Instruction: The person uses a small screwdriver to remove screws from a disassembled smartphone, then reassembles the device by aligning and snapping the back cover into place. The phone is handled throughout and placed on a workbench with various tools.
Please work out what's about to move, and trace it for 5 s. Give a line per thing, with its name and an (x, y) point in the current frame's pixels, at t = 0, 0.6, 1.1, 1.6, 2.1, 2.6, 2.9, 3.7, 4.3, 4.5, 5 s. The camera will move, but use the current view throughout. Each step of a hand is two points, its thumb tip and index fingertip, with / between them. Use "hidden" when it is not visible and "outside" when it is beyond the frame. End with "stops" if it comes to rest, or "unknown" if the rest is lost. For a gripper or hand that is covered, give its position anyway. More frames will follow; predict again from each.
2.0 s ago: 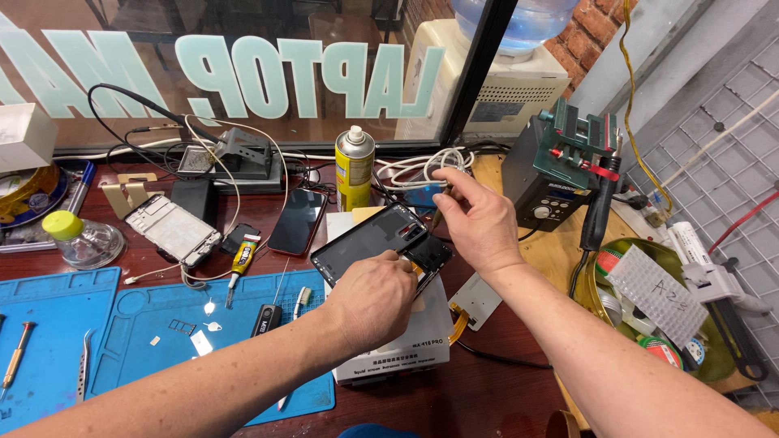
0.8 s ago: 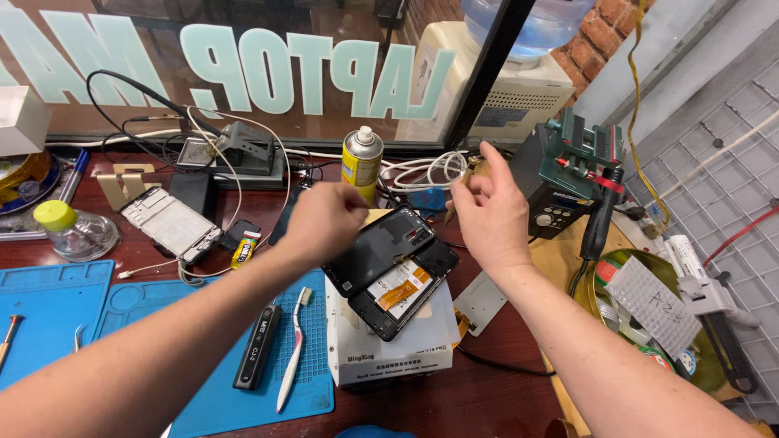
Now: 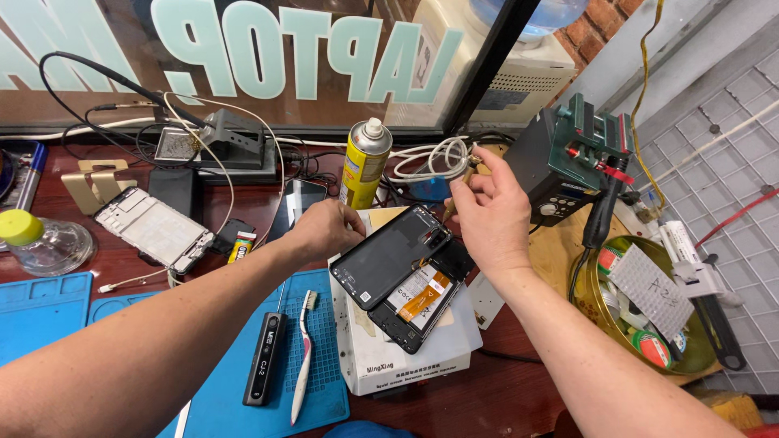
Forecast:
small brass screwdriver: (458, 192) (480, 180) (538, 181) (534, 182) (527, 206) (505, 227) stops
opened smartphone body with exposed battery: (420, 294) (420, 294) (420, 294) (420, 294) (420, 294) (420, 297) (418, 297) (440, 280) stops
left hand: (361, 244)/(359, 240) (393, 187)/(390, 173) (450, 209)/(454, 202) (453, 210)/(456, 202) (459, 240)/(489, 191) (456, 255)/(503, 204) (453, 254)/(499, 206) (435, 288)/(439, 282) (435, 307)/(439, 282) (437, 306)/(439, 280) (441, 310)/(439, 281)
right hand: (454, 184)/(472, 151) (495, 167)/(516, 140) (558, 171)/(580, 131) (552, 172)/(574, 131) (530, 200)/(543, 161) (509, 222)/(520, 187) (507, 222)/(518, 189) (493, 229)/(502, 195) (504, 221)/(509, 197) (503, 221)/(507, 196) (495, 221)/(501, 195)

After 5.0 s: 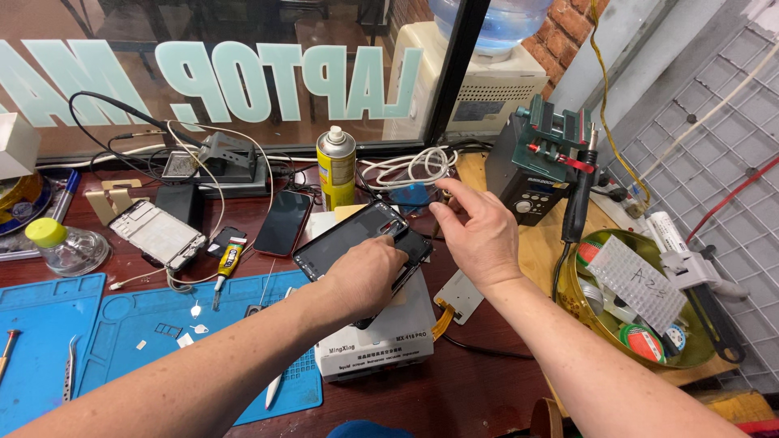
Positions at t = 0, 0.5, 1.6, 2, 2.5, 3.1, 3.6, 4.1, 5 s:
small brass screwdriver: (442, 214) (445, 216) (376, 192) (349, 208) (365, 205) (412, 202) (455, 205) (430, 153) (428, 152)
black phone back cover: (347, 238) (347, 238) (349, 250) stops
opened smartphone body with exposed battery: (397, 271) (399, 271) (375, 281) stops
left hand: (396, 298)/(396, 271) (389, 287)/(397, 273) (316, 239)/(320, 249) (313, 253)/(318, 247) (332, 242)/(332, 237) (329, 235)/(329, 233) (317, 212)/(312, 213) (369, 186)/(376, 174) (372, 180)/(379, 168)
right hand: (435, 209)/(440, 185) (442, 210)/(447, 181) (376, 182)/(388, 145) (347, 199)/(355, 165) (363, 197)/(376, 166) (410, 193)/(427, 161) (454, 196)/(476, 165) (439, 142)/(461, 111) (432, 139)/(454, 109)

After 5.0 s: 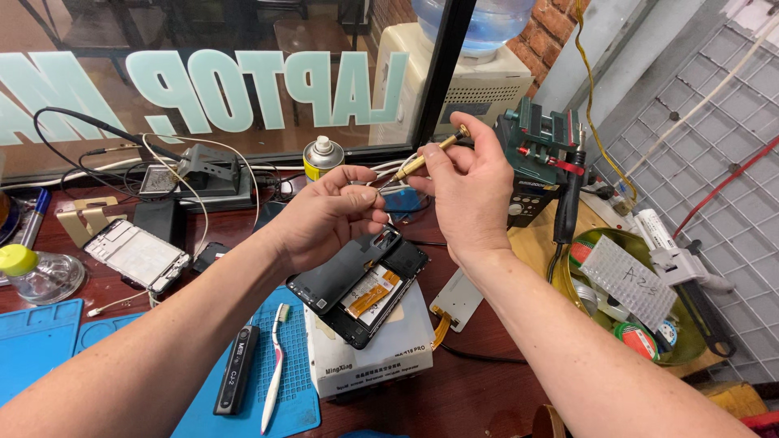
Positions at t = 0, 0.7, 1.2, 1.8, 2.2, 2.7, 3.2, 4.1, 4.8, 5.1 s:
small brass screwdriver: (424, 159) (420, 164) (418, 171) (402, 199) (393, 206) (400, 206) (397, 207) (391, 212) (393, 217) (397, 211)
black phone back cover: (340, 270) (340, 270) (340, 270) (338, 275) (338, 276) (337, 277) (337, 277) (345, 261) (349, 249) (356, 247)
left hand: (367, 189)/(373, 177) (364, 193)/(370, 181) (366, 198)/(371, 186) (361, 234)/(379, 214) (360, 237)/(379, 220) (358, 237)/(378, 218) (358, 239)/(380, 215) (330, 228)/(319, 255) (337, 253)/(335, 244) (341, 252)/(341, 246)
right hand: (428, 147)/(449, 115) (425, 153)/(443, 122) (426, 158)/(444, 129) (405, 190)/(404, 157) (396, 203)/(389, 170) (403, 202)/(401, 171) (399, 203)/(391, 173) (393, 199)/(387, 171) (394, 203)/(393, 177) (394, 205)/(395, 163)

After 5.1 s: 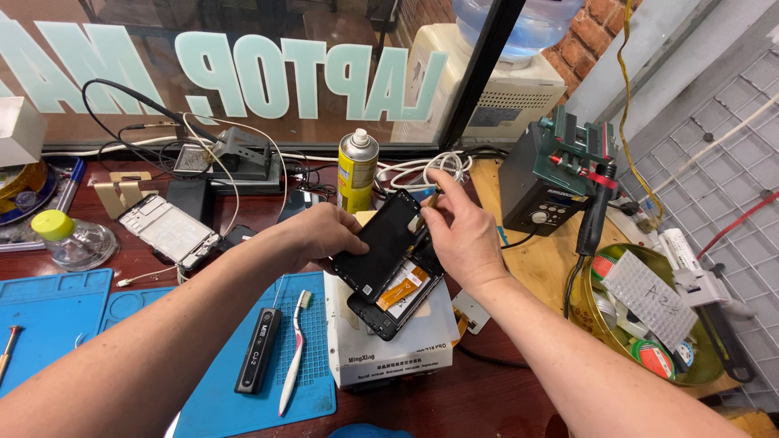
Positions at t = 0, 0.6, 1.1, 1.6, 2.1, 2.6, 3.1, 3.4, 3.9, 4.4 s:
small brass screwdriver: (427, 214) (409, 211) (400, 207) (403, 212) (407, 212) (413, 210) (411, 209) (418, 209) (423, 162) (434, 160)
left hand: (365, 250)/(364, 244) (337, 224)/(340, 223) (349, 263)/(352, 258) (349, 237)/(350, 241) (342, 237)/(346, 245) (340, 235)/(349, 241) (343, 248)/(345, 247) (346, 245)/(345, 249) (355, 187)/(358, 185) (373, 182)/(377, 181)
right hand: (425, 208)/(430, 167) (406, 214)/(411, 172) (396, 209)/(402, 172) (401, 211)/(410, 176) (405, 211)/(415, 176) (409, 209)/(420, 173) (407, 211)/(418, 175) (415, 209)/(426, 174) (426, 154)/(453, 120) (438, 153)/(462, 117)

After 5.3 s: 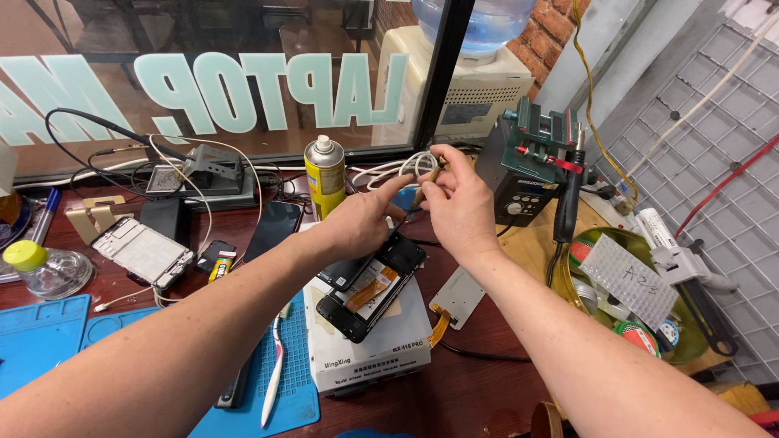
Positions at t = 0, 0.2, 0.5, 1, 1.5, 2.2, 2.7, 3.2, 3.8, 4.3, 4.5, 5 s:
small brass screwdriver: (422, 191) (423, 198) (427, 200) (422, 202) (418, 201) (403, 198) (402, 201) (401, 204) (406, 202) (400, 199) (404, 197) (392, 192)
black phone back cover: (353, 263) (348, 267) (353, 266) (360, 243) (351, 240) (352, 238) (358, 232) (360, 235) (358, 236) (359, 235) (357, 235) (356, 241)
left hand: (377, 224)/(409, 174) (376, 226)/(409, 181) (380, 226)/(403, 179) (339, 227)/(338, 219) (329, 228)/(326, 222) (338, 229)/(330, 216) (369, 269)/(340, 202) (368, 270)/(340, 211) (370, 269)/(341, 217) (371, 269)/(342, 213) (369, 257)/(341, 208) (326, 254)/(330, 255)
right hand: (425, 184)/(430, 151) (423, 192)/(430, 163) (431, 193)/(441, 165) (428, 194)/(437, 164) (422, 194)/(431, 164) (406, 188)/(402, 157) (401, 189)/(400, 161) (402, 187)/(401, 166) (405, 190)/(408, 169) (397, 198)/(397, 163) (402, 192)/(405, 154) (392, 187)/(400, 151)

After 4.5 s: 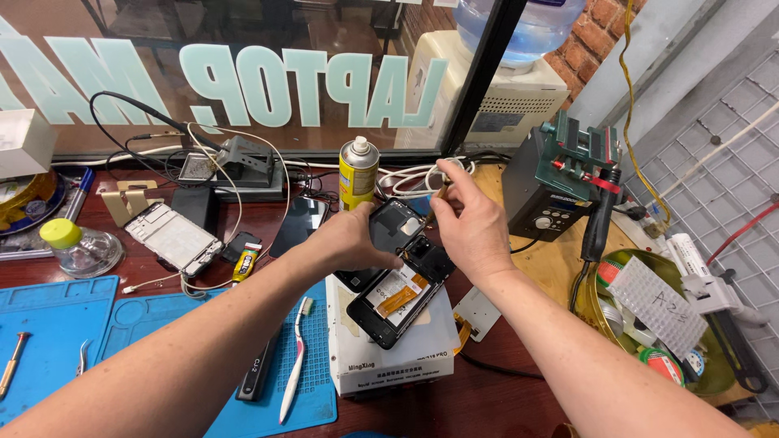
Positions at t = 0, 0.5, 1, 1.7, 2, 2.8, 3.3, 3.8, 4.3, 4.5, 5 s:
small brass screwdriver: (435, 207) (424, 201) (410, 212) (411, 215) (415, 211) (419, 209) (419, 212) (428, 206) (432, 173) (437, 176) (447, 186)
left hand: (392, 263)/(365, 211) (346, 256)/(349, 257) (351, 249)/(352, 246) (341, 260)/(343, 254) (348, 256)/(345, 248) (356, 258)/(350, 254) (359, 240)/(355, 245) (348, 214)/(349, 207) (373, 199)/(383, 194) (379, 202)/(389, 195) (389, 211)/(398, 202)
right hand: (433, 201)/(440, 163) (424, 195)/(435, 160) (410, 212)/(417, 176) (411, 211)/(419, 175) (411, 210)/(419, 175) (415, 209)/(426, 177) (419, 209)/(430, 176) (426, 204)/(440, 170) (435, 166)/(459, 132) (442, 168)/(464, 133) (452, 178)/(471, 145)

